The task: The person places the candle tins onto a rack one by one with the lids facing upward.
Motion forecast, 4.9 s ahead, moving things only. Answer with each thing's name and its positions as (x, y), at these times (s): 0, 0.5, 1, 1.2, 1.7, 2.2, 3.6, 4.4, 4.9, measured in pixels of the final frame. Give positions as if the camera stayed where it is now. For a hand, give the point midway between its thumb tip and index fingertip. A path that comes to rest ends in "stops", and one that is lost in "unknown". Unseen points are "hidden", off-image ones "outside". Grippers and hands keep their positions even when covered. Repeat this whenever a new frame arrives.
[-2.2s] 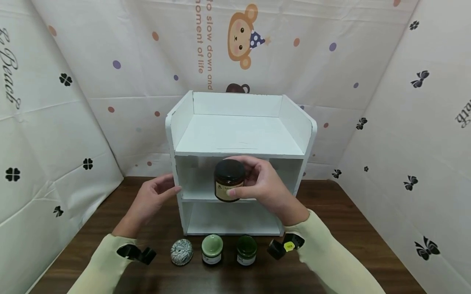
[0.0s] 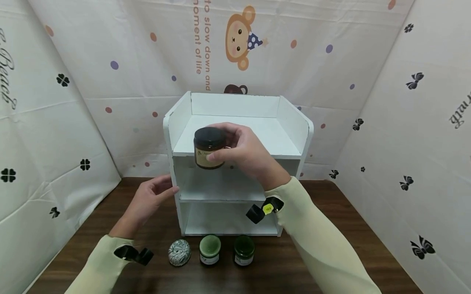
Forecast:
amber candle jar with black lid and tan label: (210, 148) (204, 136) (202, 128) (200, 127) (200, 126) (200, 128) stops
right hand: (206, 143) (201, 131) (199, 123) (197, 123) (198, 121) (198, 123) (195, 127) (205, 117) (220, 114)

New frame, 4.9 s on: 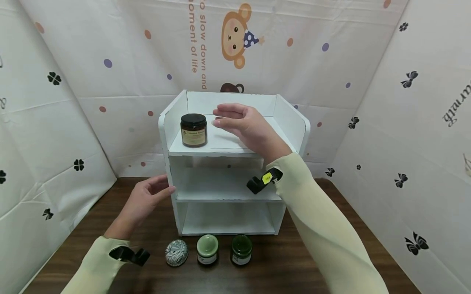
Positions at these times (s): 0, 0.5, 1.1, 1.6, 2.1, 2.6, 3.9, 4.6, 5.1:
right hand: (216, 113) (229, 119) (241, 132) (246, 150) (247, 168) (249, 181) (246, 214) (245, 228) (244, 235)

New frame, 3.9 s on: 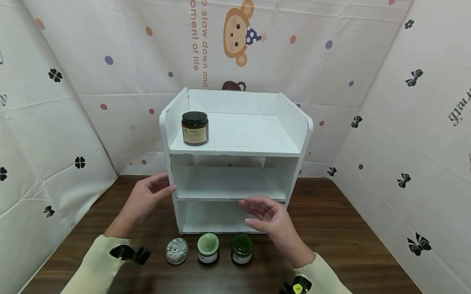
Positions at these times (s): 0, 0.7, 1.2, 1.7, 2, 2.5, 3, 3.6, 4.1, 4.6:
right hand: (247, 213) (246, 228) (245, 234) (243, 244) (243, 245) (241, 247) stops

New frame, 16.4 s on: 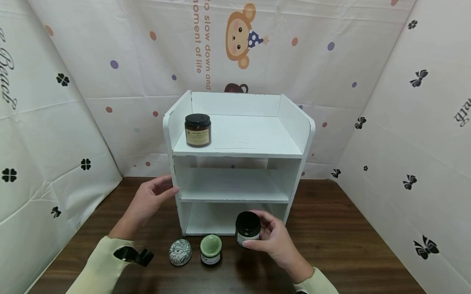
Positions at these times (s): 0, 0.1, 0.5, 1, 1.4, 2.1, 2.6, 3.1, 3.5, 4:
dark green candle jar with black lid and white label: (248, 229) (249, 230) (249, 228) (247, 228) (248, 227) (250, 219) (251, 214) (251, 210) (251, 207) (250, 198)
right hand: (247, 230) (247, 230) (248, 229) (246, 229) (247, 227) (250, 218) (251, 214) (250, 209) (250, 206) (249, 196)

